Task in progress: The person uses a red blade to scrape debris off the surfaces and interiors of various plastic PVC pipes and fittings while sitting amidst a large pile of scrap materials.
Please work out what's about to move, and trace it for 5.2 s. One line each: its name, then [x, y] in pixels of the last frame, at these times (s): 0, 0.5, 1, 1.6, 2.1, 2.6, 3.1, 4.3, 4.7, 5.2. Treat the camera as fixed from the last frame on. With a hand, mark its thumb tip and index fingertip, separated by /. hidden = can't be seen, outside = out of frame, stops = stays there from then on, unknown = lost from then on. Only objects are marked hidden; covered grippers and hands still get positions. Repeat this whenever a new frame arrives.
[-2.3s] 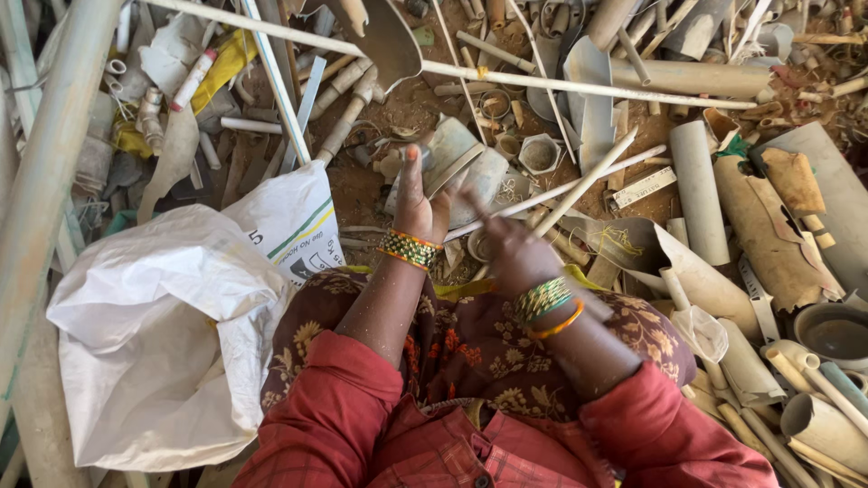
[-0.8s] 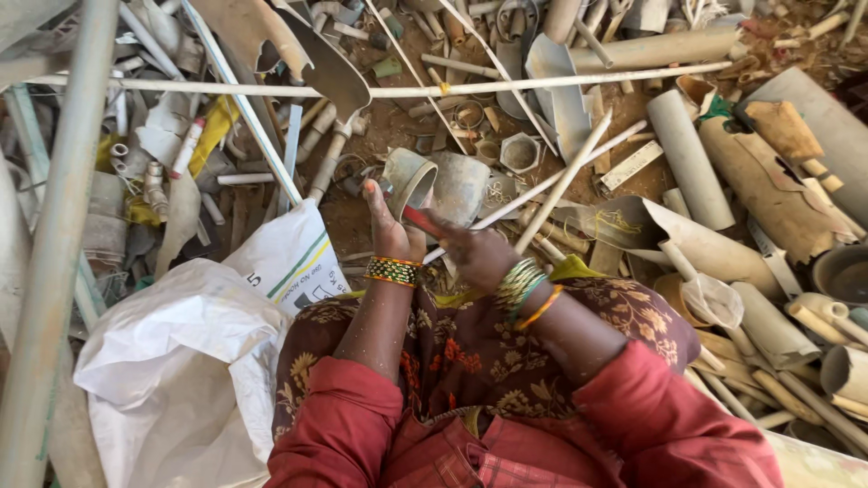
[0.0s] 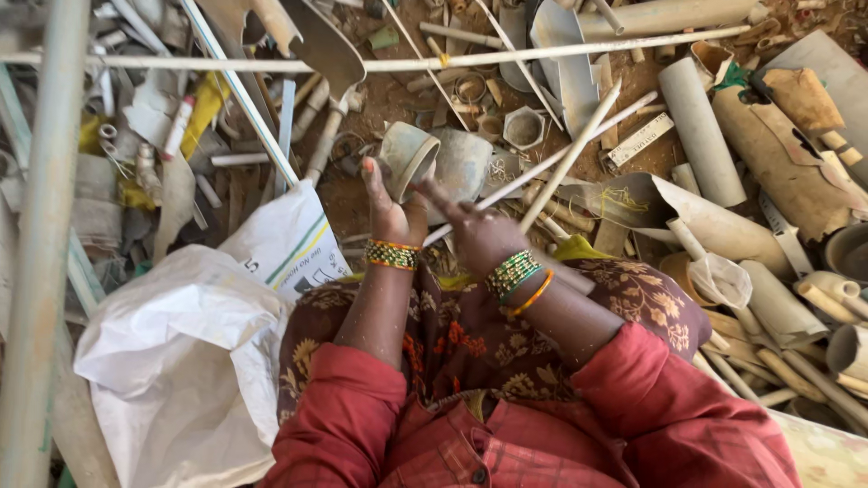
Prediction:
broken gray PVC fitting: [408, 160] [409, 160] [437, 162] [407, 160] [405, 166] [403, 160] [404, 163] [392, 166] [396, 165] [380, 164]
red blade with wooden handle: [454, 209] [461, 217] [476, 206] [459, 207] [435, 205] [460, 202] [468, 194] [447, 191] [447, 182] [417, 216]
left hand: [364, 162]/[394, 142] [357, 174]/[399, 138] [386, 171]/[384, 129] [372, 162]/[344, 138] [370, 166]/[350, 142] [363, 165]/[351, 137] [369, 166]/[360, 135] [351, 171]/[352, 129] [354, 172]/[353, 129] [338, 174]/[345, 132]
right hand: [461, 228]/[420, 172] [469, 232]/[427, 176] [477, 223]/[450, 177] [465, 224]/[433, 169] [466, 231]/[423, 174] [469, 228]/[434, 170] [480, 212]/[443, 154] [471, 231]/[441, 167] [454, 252]/[430, 193] [462, 253]/[427, 198]

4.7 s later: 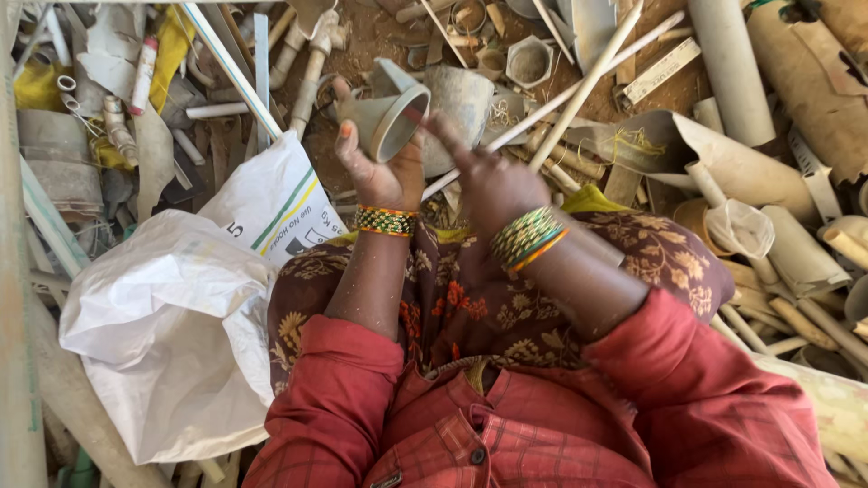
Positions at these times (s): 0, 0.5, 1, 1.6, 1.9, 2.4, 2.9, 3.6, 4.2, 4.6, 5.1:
broken gray PVC fitting: [388, 119] [370, 118] [364, 116] [432, 112] [437, 122] [389, 124] [387, 124] [394, 126] [393, 122] stops
red blade with wooden handle: [445, 137] [414, 176] [410, 167] [456, 146] [463, 151] [448, 164] [420, 176] [449, 159] [426, 166] [441, 164] [445, 158]
left hand: [340, 128]/[337, 78] [322, 131]/[329, 82] [316, 134]/[320, 85] [400, 108]/[342, 75] [406, 137]/[366, 74] [324, 119]/[336, 90] [333, 118]/[331, 93] [341, 122]/[343, 93] [332, 115]/[349, 90] [339, 114]/[357, 88] [346, 113]/[353, 85]
right hand: [455, 215]/[427, 149] [464, 216]/[424, 157] [450, 202]/[423, 153] [462, 167]/[458, 127] [468, 160]/[444, 146] [474, 195]/[416, 131] [455, 207]/[416, 154] [473, 190]/[425, 126] [480, 202]/[419, 145] [468, 193]/[419, 141] [469, 185]/[436, 133]

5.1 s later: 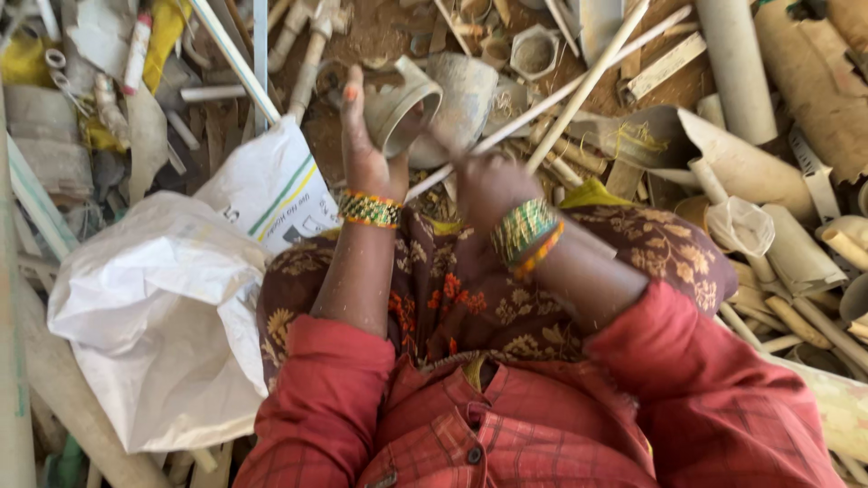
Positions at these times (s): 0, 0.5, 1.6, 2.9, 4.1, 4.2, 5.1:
broken gray PVC fitting: [403, 111] [422, 94] [388, 86] [394, 96] [413, 94] [410, 95] [371, 74]
red blade with wooden handle: [448, 149] [451, 143] [470, 137] [437, 165] [437, 152] [435, 156] [440, 143]
left hand: [348, 99]/[355, 72] [395, 102]/[364, 75] [349, 94]/[336, 74] [354, 94]/[343, 71] [378, 98]/[303, 77] [378, 103]/[320, 69] [350, 105]/[277, 75]
right hand: [472, 177]/[439, 122] [459, 166]/[446, 123] [483, 159]/[439, 91] [449, 189]/[402, 120] [441, 174]/[429, 128] [441, 181]/[430, 144] [475, 168]/[431, 130]

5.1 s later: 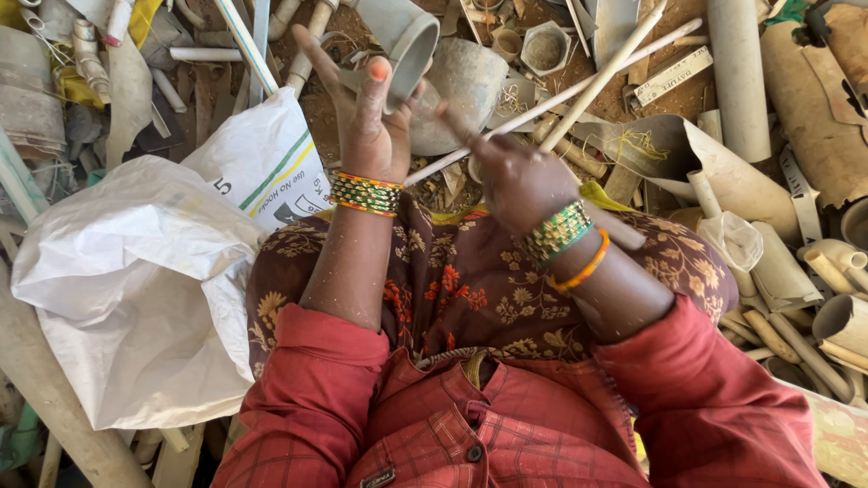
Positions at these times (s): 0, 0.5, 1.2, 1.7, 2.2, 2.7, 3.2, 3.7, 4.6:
broken gray PVC fitting: [399, 49] [405, 53] [426, 41] [405, 60] [390, 61] [389, 54] [413, 66] [417, 79] [427, 89]
red blade with wooden handle: [458, 129] [471, 98] [461, 109] [489, 127] [430, 134] [471, 114] [468, 94] [462, 131] [581, 51]
left hand: [379, 77]/[297, 40] [396, 71]/[303, 25] [415, 73]/[357, 34] [384, 69]/[316, 39] [365, 66]/[301, 41] [358, 63]/[312, 45] [386, 73]/[339, 55] [390, 73]/[354, 57] [462, 122]/[337, 42]
right hand: [490, 157]/[451, 115] [499, 138]/[475, 77] [472, 135]/[458, 82] [493, 140]/[455, 68] [468, 173]/[442, 121] [499, 167]/[470, 84] [495, 135]/[466, 61] [482, 175]/[444, 105] [566, 107]/[591, 47]

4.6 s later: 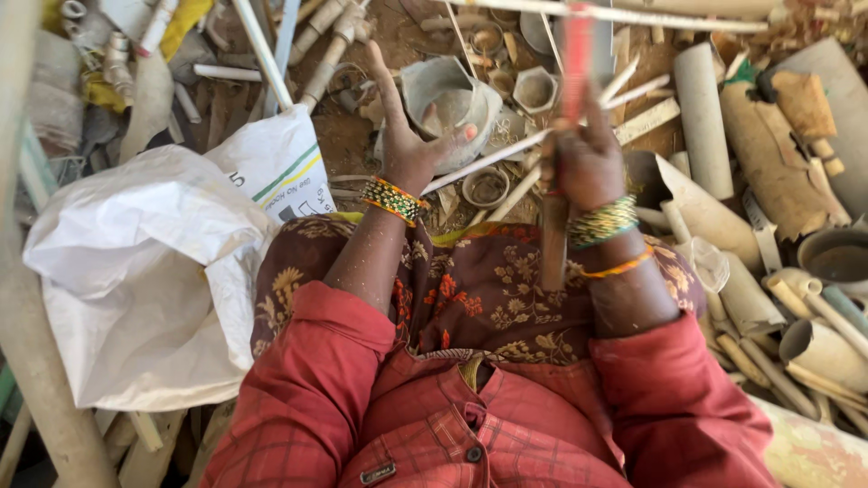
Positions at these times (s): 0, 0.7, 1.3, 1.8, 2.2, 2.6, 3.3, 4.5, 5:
broken gray PVC fitting: [441, 102] [397, 170] [467, 171] [402, 155] [344, 142] [354, 148] [346, 148] [359, 151] [363, 152]
red blade with wooden handle: [575, 81] [509, 136] [497, 132] [488, 123] [414, 199] [407, 204] [412, 204] [420, 200] [408, 201]
left hand: [470, 132]/[365, 56] [383, 175]/[374, 146] [429, 198]/[455, 186] [403, 192]/[386, 137] [335, 165]/[317, 113] [337, 170]/[338, 123] [327, 165]/[331, 125] [339, 167]/[345, 132] [343, 166]/[350, 137]
right hand: [560, 128]/[584, 80] [499, 197]/[494, 181] [472, 189]/[473, 171] [479, 177]/[480, 174] [460, 236]/[445, 200] [446, 243]/[428, 202] [444, 240]/[434, 199] [459, 233]/[435, 192] [460, 244]/[428, 197]

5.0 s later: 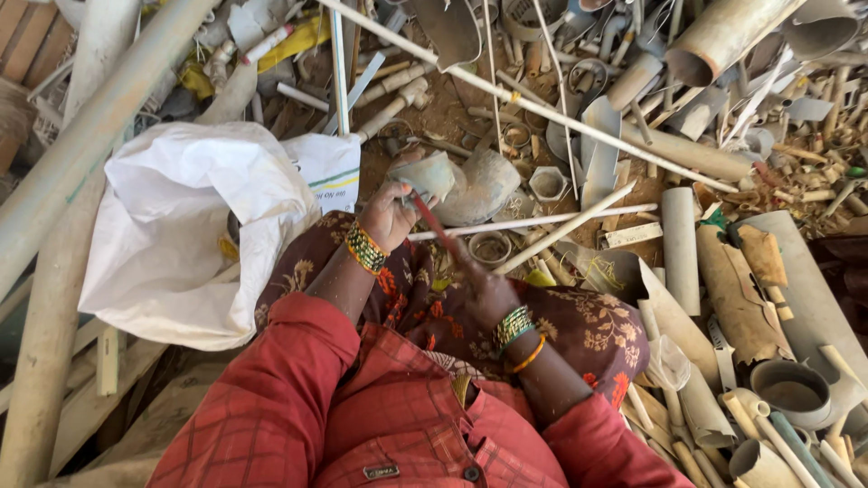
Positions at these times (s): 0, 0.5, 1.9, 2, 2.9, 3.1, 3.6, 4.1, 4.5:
broken gray PVC fitting: [422, 180] [428, 170] [444, 222] [445, 223] [440, 227] [438, 226] [443, 227] [442, 234] [454, 233]
red blade with wooden handle: [442, 233] [480, 218] [455, 223] [473, 215] [455, 232] [455, 226] [456, 227] [472, 221] [486, 216]
left hand: [403, 185]/[414, 166] [410, 175]/[418, 170] [459, 250]/[453, 234] [459, 251]/[453, 237] [460, 256]/[459, 228] [460, 257]/[458, 227] [456, 258]/[455, 241] [445, 261]/[450, 254] [449, 267]/[460, 256]
right hand: [474, 285]/[462, 234] [490, 260]/[496, 222] [471, 273]/[476, 232] [482, 255]/[489, 222] [479, 279]/[479, 245] [474, 269]/[471, 231] [478, 273]/[473, 231] [480, 258]/[486, 223] [496, 254]/[495, 214]

